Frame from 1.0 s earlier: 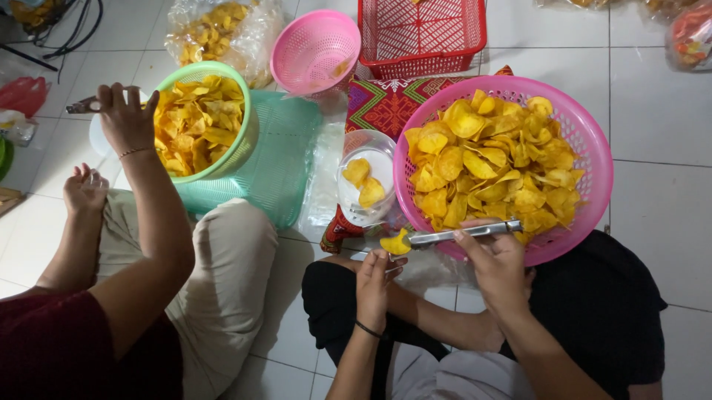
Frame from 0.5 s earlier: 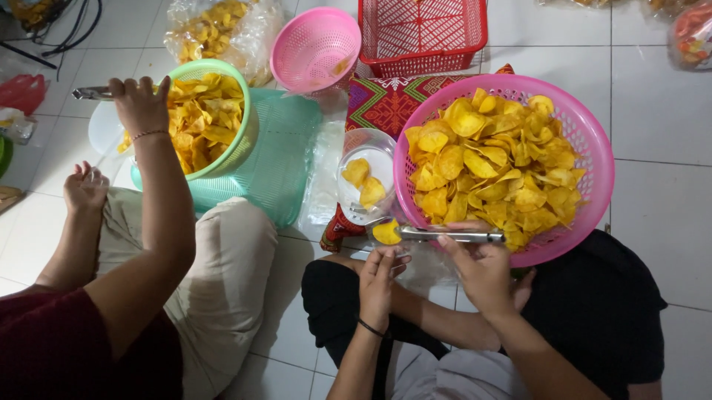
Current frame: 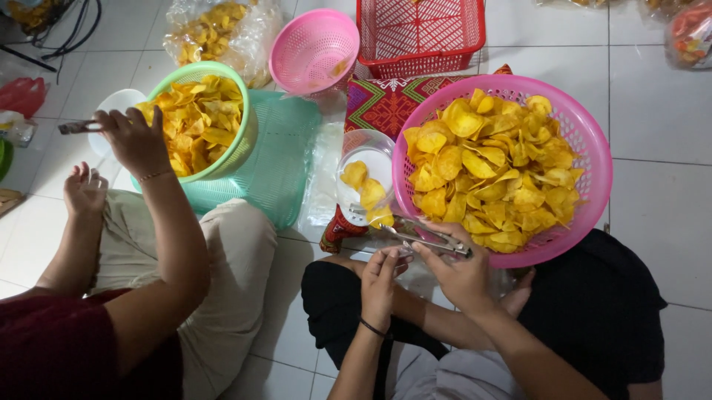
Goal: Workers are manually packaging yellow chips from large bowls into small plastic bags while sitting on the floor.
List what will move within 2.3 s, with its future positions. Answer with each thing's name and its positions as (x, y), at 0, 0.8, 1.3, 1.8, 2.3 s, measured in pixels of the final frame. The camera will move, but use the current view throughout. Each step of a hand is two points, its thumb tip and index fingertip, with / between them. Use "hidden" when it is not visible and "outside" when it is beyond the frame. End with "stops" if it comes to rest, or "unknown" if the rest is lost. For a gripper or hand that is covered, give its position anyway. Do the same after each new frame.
metal tongs: (425, 237) (422, 236) (474, 248) (597, 234) (556, 233)
left hand: (392, 253)/(402, 248) (392, 249)/(401, 247) (369, 247)/(399, 246) (374, 248)/(402, 248) (384, 249)/(400, 247)
right hand: (417, 250)/(427, 226) (413, 242)/(416, 227) (458, 261)/(473, 240) (579, 239)/(598, 224) (542, 246)/(558, 220)

